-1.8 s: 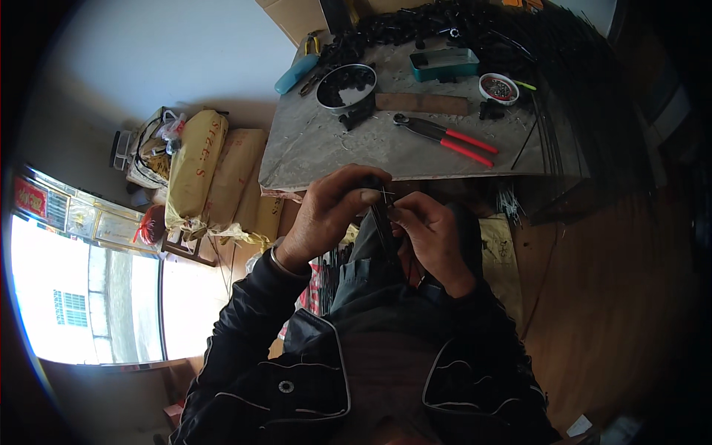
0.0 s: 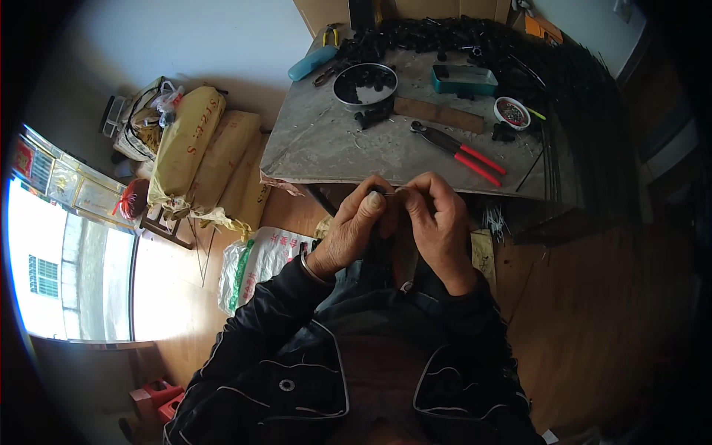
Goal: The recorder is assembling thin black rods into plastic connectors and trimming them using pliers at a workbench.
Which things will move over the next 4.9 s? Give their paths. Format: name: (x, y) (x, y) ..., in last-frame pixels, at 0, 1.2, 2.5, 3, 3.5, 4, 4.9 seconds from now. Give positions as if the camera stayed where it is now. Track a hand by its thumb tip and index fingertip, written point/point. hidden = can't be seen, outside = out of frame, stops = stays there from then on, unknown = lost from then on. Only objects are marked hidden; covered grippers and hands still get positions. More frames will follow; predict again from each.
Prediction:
red-handled pliers: (456, 148) (456, 148) (446, 199) (429, 259) (436, 271) (446, 271) (436, 276)
black rod assembly with connector: (378, 204) (380, 201) (375, 202) (390, 203) (382, 224) (390, 224) (393, 228)
left hand: (379, 190)/(394, 202) (380, 194)/(394, 201) (355, 167)/(398, 195) (378, 176)/(402, 198) (369, 187)/(399, 218) (382, 191)/(405, 220) (389, 188)/(414, 232)
right hand: (396, 195)/(407, 190) (406, 193)/(409, 195) (458, 204)/(462, 193) (427, 264)/(437, 253) (434, 290)/(424, 288) (445, 289)/(443, 267) (429, 280)/(421, 294)

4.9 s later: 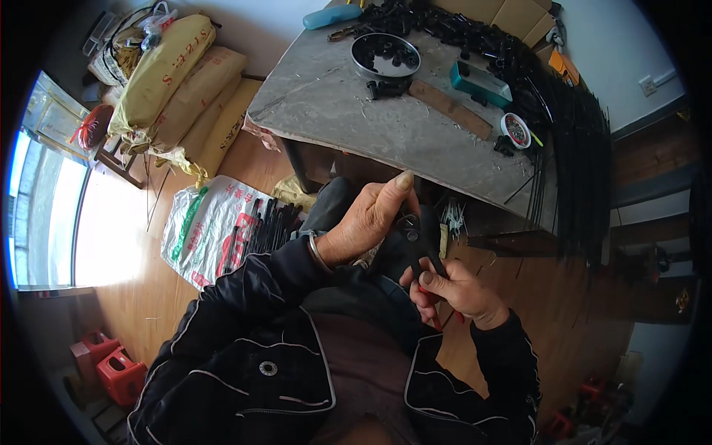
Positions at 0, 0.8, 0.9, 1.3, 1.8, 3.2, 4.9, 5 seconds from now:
red-handled pliers: (425, 269) (452, 211) (498, 160) (517, 127) (531, 118) (498, 149) (399, 190) (398, 190)
black rod assembly with connector: (398, 214) (386, 192) (389, 198) (383, 186) (387, 193) (396, 188) (356, 193) (356, 193)
left hand: (409, 172)/(415, 222) (383, 155)/(396, 198) (389, 159)/(400, 203) (384, 152)/(397, 195) (387, 153)/(404, 197) (410, 178)/(423, 171) (353, 183)/(376, 163) (354, 183)/(376, 164)
right hand: (420, 273)/(405, 284) (454, 212)/(456, 204) (495, 166)/(499, 159) (514, 129)/(521, 128) (523, 122)/(531, 125) (485, 136)/(478, 143) (379, 179)/(371, 189) (379, 179)/(371, 189)

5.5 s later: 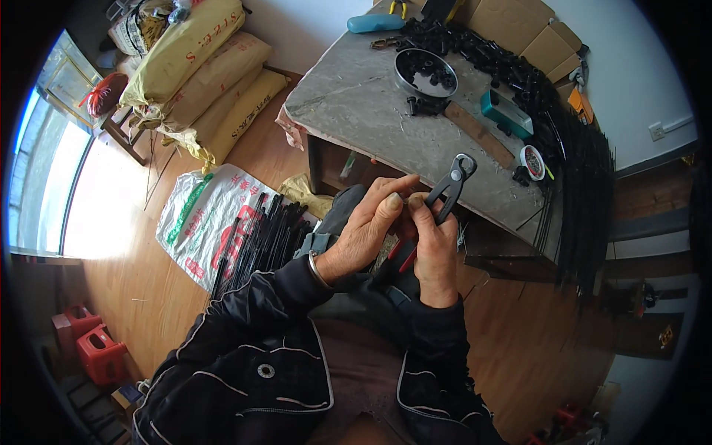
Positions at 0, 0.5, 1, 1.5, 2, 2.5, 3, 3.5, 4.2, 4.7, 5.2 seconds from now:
red-handled pliers: (436, 211) (433, 216) (425, 264) (439, 263) (445, 271) (449, 264) (483, 173) (475, 170) (479, 176) stops
black rod assembly with connector: (396, 208) (398, 207) (387, 199) (402, 209) (407, 213) (414, 219) (216, 150) (287, 222) (283, 222) hidden hidden
bundle of thin black rods: hidden hidden hidden hidden hidden hidden hidden hidden (581, 185) (609, 164) (626, 155)
left hand: (397, 199)/(414, 182) (401, 195)/(417, 182) (382, 160)/(410, 203) (404, 169)/(420, 217) (414, 173)/(421, 217) (425, 179)/(426, 214) (191, 52)/(224, 64) (291, 210)/(290, 200) (289, 207)/(282, 196) (331, 192)/(332, 185) (383, 214)/(385, 207)
right hand: (417, 199)/(405, 204) (411, 202)/(406, 203) (413, 263)/(401, 247) (423, 264)/(416, 254) (426, 262)/(422, 261) (426, 260)/(427, 261) (465, 171)/(481, 165) (471, 176)/(479, 160) (569, 182)/(580, 186) (604, 164)/(607, 173) (622, 154)/(625, 160)

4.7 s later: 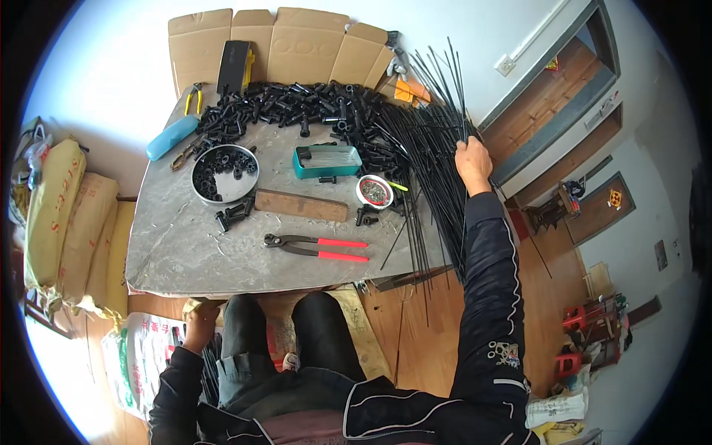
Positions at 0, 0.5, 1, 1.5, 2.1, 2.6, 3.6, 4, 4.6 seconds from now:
bundle of thin black rods: (464, 139) (477, 122) (274, 180) (230, 113) (234, 108) (248, 149) (292, 175) stops
left hand: (217, 313)/(216, 306) (256, 329)/(256, 319) (311, 168)/(337, 180) (250, 105)/(265, 114) (226, 59)/(268, 82) (252, 82)/(271, 89) (275, 104)/(273, 121) (273, 114)/(275, 130) (280, 105)/(282, 138)
right hand: (458, 143)/(466, 148) (472, 124)/(479, 126) (323, 215)/(332, 196) (245, 210)/(250, 221) (253, 209)/(256, 208) (277, 271)/(262, 265) (322, 270)/(306, 263) (321, 274)/(309, 271) (320, 275)/(309, 275)

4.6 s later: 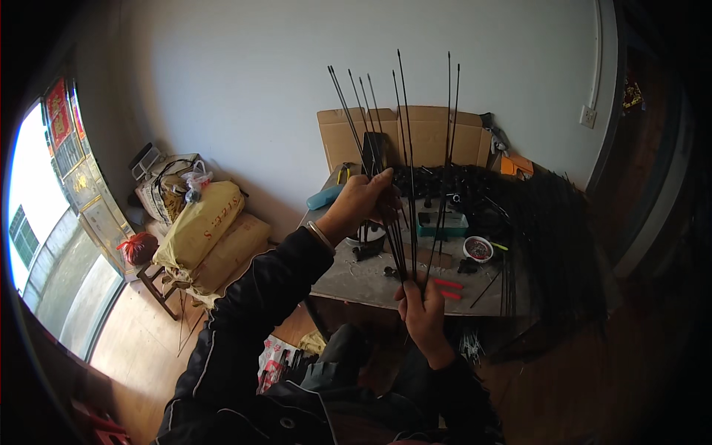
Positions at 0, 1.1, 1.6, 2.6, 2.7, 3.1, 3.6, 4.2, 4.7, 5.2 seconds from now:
red-handled pliers: (428, 283) (428, 283) (428, 283) (428, 283) (428, 283) (428, 283) (428, 283) (428, 283) (424, 284) (445, 282)
bundle of thin black rods: (398, 211) (380, 189) (389, 189) (239, 243) (221, 267) (209, 294) (270, 279) (361, 242) (397, 283) (411, 268)
single thin black rod: hidden (465, 154) (556, 200) hidden hidden hidden hidden hidden hidden hidden
single thin black rod: hidden (418, 225) (375, 151) (395, 223) (376, 232) hidden hidden hidden hidden hidden
left hand: (388, 172)/(393, 192) (398, 176)/(407, 176) (393, 163)/(409, 170) (247, 234)/(263, 224) (228, 261)/(242, 251) (217, 291)/(226, 283) (287, 297)/(304, 296) (373, 253)/(393, 268) (402, 297)/(413, 304) (411, 302)/(421, 307)
right hand: (409, 282)/(402, 282) (458, 272)/(451, 267) (551, 222)/(555, 213) (452, 284)/(451, 285) (428, 279)/(428, 281) (160, 174)/(153, 157) (250, 237)/(247, 247) (381, 270)/(377, 263) (435, 291)/(435, 271) (423, 226)/(412, 220)

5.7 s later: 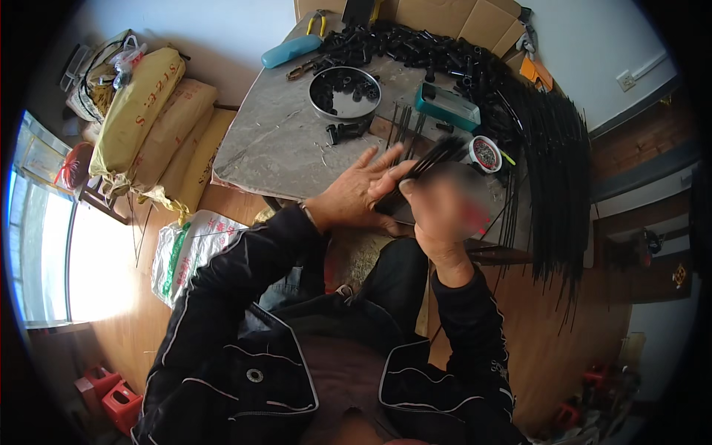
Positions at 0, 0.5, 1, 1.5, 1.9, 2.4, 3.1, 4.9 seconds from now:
bundle of thin black rods: (414, 176) (423, 174) (419, 171) (420, 174) (412, 170) (407, 150) (413, 147) (427, 159)
short thin metal wire: hidden hidden hidden hidden hidden (464, 103) (454, 149) (459, 158)
left hand: (395, 228)/(414, 159) (420, 213)/(442, 158) (428, 197)/(453, 159) (412, 190)/(428, 154) (402, 180)/(419, 143) (421, 166)/(433, 146) (427, 160)/(439, 141) (438, 177)/(454, 157)
right hand: (408, 177)/(393, 180) (404, 193)/(398, 178) (449, 104)/(448, 101) (441, 102)/(441, 104) (441, 97)/(441, 97) (468, 101)/(467, 101) (474, 176)/(472, 163) (473, 164)/(475, 156)

